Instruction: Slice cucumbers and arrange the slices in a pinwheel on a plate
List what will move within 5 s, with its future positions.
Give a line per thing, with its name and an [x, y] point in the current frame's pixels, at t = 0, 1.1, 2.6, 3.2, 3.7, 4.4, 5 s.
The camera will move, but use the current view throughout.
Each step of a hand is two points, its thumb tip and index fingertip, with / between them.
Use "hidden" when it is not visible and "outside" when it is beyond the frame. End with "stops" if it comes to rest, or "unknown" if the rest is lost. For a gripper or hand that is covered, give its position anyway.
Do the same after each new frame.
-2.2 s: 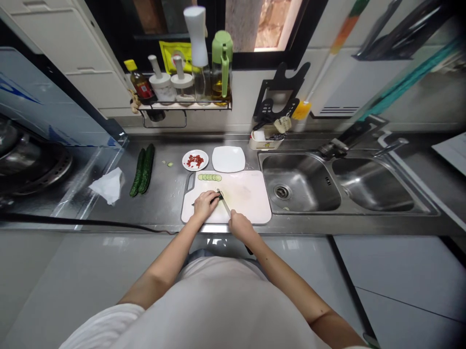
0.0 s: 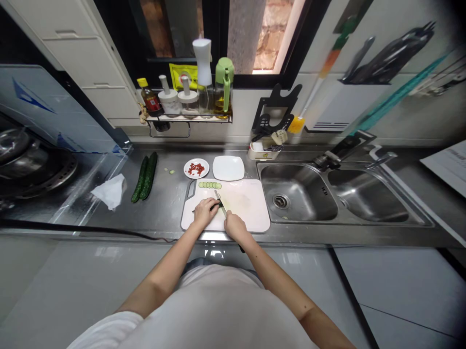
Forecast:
kitchen knife with black handle: [224, 210] [228, 218] [234, 217] [239, 215] stops
thin cucumber slice: hidden hidden [223, 200] [222, 187] stops
left hand: [217, 205]/[219, 203] [217, 205]/[219, 200] [222, 196]/[223, 198] [218, 185]/[219, 186] [221, 188]/[220, 186] [220, 188]/[220, 186] [212, 190]/[212, 187]
right hand: [228, 220]/[227, 217] [234, 227]/[232, 225] [243, 228]/[240, 222] [245, 228]/[244, 222] [245, 227]/[243, 220] [244, 226]/[242, 219] [245, 222]/[243, 222]

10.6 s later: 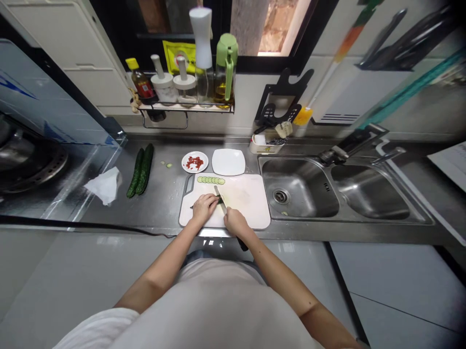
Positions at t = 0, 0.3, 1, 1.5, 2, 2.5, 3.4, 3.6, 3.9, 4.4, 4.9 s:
kitchen knife with black handle: [224, 207] [222, 204] [226, 214] [224, 208] [221, 202] [228, 216] [239, 219] [241, 218] [243, 217] [246, 217] [247, 217]
partly cut cucumber: [208, 203] [207, 202] [207, 204] [207, 203] [206, 203] [206, 203] [205, 205] [205, 205] [199, 209] stops
thin cucumber slice: hidden hidden [223, 199] [223, 199] [223, 199] [223, 199] [223, 199] [223, 199] [223, 199] [224, 199] [227, 188]
left hand: [217, 201]/[219, 200] [217, 201]/[219, 200] [217, 201]/[219, 199] [217, 201]/[219, 200] [217, 201]/[219, 199] [217, 201]/[219, 199] [215, 198]/[215, 196] [216, 199]/[216, 193] [223, 200]/[224, 195] [222, 198]/[223, 197] [223, 185]/[225, 186]
right hand: [227, 215]/[226, 214] [226, 213]/[225, 211] [231, 225]/[229, 223] [229, 218]/[227, 216] [226, 212]/[225, 210] [234, 225]/[232, 225] [245, 229]/[243, 231] [247, 228]/[244, 230] [248, 227]/[246, 229] [251, 227]/[248, 230] [252, 226]/[249, 229]

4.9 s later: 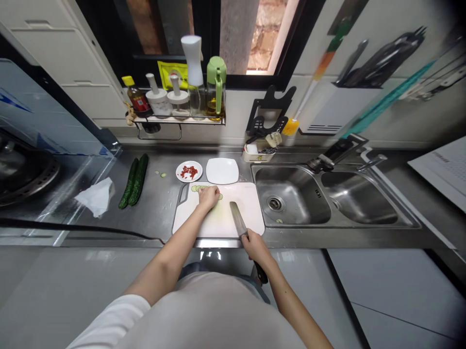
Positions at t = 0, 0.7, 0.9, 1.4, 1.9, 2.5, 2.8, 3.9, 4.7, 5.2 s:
kitchen knife with black handle: [240, 225] [241, 223] [241, 222] [238, 219] [237, 217] [238, 218] [238, 219] [238, 219] [225, 220] [221, 222]
partly cut cucumber: [192, 218] [192, 218] [192, 218] [204, 209] [191, 203] [172, 198] [174, 198] [170, 202] stops
thin cucumber slice: [220, 196] [220, 190] [219, 190] [219, 190] [219, 190] [219, 190] [219, 190] [218, 192] [204, 205] [204, 205]
left hand: [217, 193]/[218, 194] [217, 186]/[219, 187] [215, 185]/[216, 185] [212, 212]/[208, 201] [194, 207]/[191, 197] [178, 199]/[170, 192] [182, 196]/[173, 189] [215, 192]/[216, 191] [199, 203]/[198, 200] [200, 202]/[198, 200]
right hand: [245, 234]/[243, 238] [246, 231]/[243, 234] [246, 231]/[244, 234] [243, 228]/[241, 231] [242, 226]/[239, 230] [242, 227]/[239, 229] [242, 227]/[239, 230] [242, 227]/[239, 229] [231, 229]/[233, 231] [228, 230]/[228, 230]

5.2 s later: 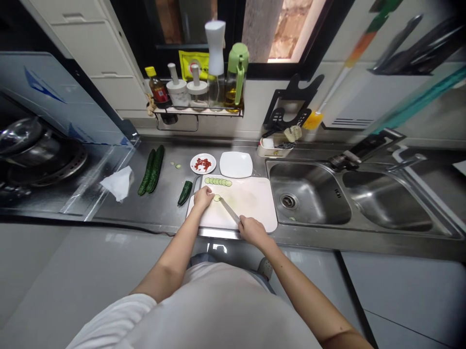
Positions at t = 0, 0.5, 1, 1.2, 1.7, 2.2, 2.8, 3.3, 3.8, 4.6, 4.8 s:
kitchen knife with black handle: [234, 215] [234, 212] [232, 209] [232, 210] [232, 209] [231, 206] [231, 207] [236, 212] [246, 213] stops
thin cucumber slice: [216, 198] [216, 198] [216, 198] [216, 198] [216, 198] [216, 198] [216, 198] [216, 198] [218, 198] [210, 188] [209, 188]
left hand: [213, 195]/[211, 193] [213, 195]/[211, 193] [212, 195]/[211, 193] [212, 195]/[211, 193] [213, 195]/[210, 193] [213, 195]/[210, 193] [213, 195]/[210, 193] [212, 195]/[212, 193] [215, 197]/[214, 196] [205, 187]/[208, 185] [205, 187]/[207, 187]
right hand: [241, 223]/[240, 224] [243, 220]/[241, 220] [240, 216]/[239, 217] [239, 214]/[238, 215] [240, 216]/[239, 216] [242, 213]/[238, 213] [241, 214]/[237, 213] [245, 218]/[243, 220] [249, 220]/[249, 223] stops

